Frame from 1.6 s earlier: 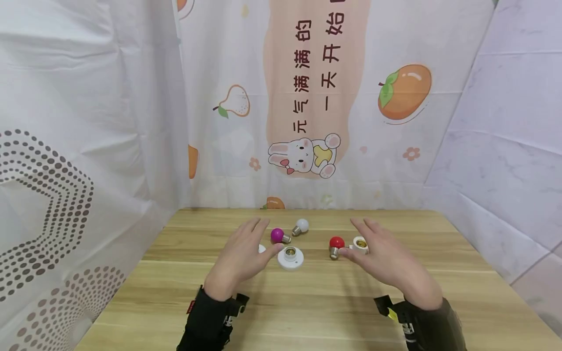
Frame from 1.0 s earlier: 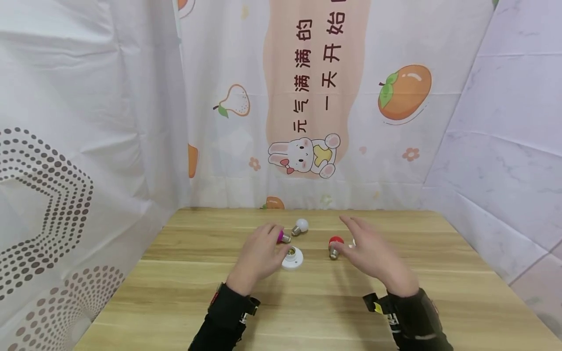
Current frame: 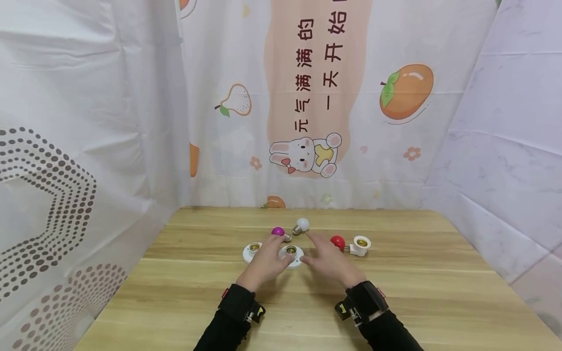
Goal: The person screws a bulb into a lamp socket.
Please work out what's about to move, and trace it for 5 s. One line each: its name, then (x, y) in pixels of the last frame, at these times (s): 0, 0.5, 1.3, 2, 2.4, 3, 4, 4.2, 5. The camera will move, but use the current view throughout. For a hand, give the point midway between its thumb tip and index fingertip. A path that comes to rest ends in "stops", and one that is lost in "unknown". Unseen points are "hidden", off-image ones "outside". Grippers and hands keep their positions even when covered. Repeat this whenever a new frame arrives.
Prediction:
white round lamp socket: (292, 254) (292, 254) (291, 255) (290, 261) (291, 260) (294, 250) (301, 238) stops
left hand: (296, 249) (297, 251) (299, 263) (293, 270) (294, 268) (296, 259) (303, 244) stops
right hand: (308, 245) (304, 251) (296, 264) (297, 271) (298, 271) (303, 261) (309, 245) (312, 246) (315, 246)

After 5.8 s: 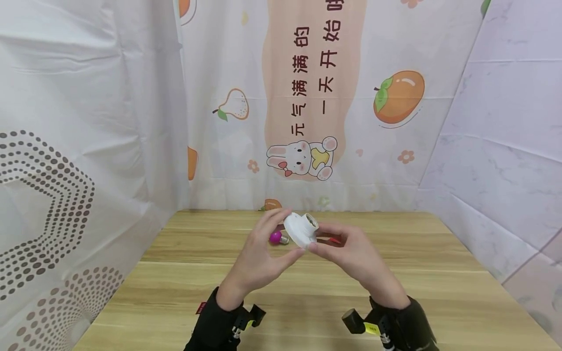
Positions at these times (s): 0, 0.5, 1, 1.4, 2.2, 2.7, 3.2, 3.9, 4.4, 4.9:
red light bulb: (335, 242) (335, 242) (335, 242) (335, 242) (335, 242) (335, 242) (335, 242) (335, 242) (324, 246) (321, 252)
right hand: (313, 239) (306, 240) (306, 241) (307, 242) (317, 226) (321, 216) (328, 222) (330, 245) (332, 250) (328, 256)

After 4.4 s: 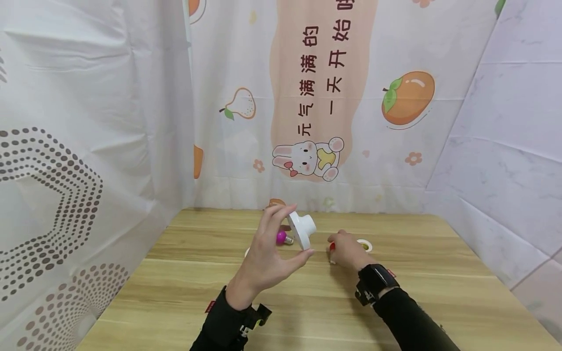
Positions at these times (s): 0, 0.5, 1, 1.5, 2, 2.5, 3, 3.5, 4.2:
red light bulb: (333, 249) (330, 254) (327, 258) (323, 257) (319, 257) (322, 258) (333, 243) (343, 232) (339, 227)
right hand: (337, 252) (334, 257) (330, 261) (324, 259) (318, 258) (322, 257) (336, 240) (346, 229) (346, 225)

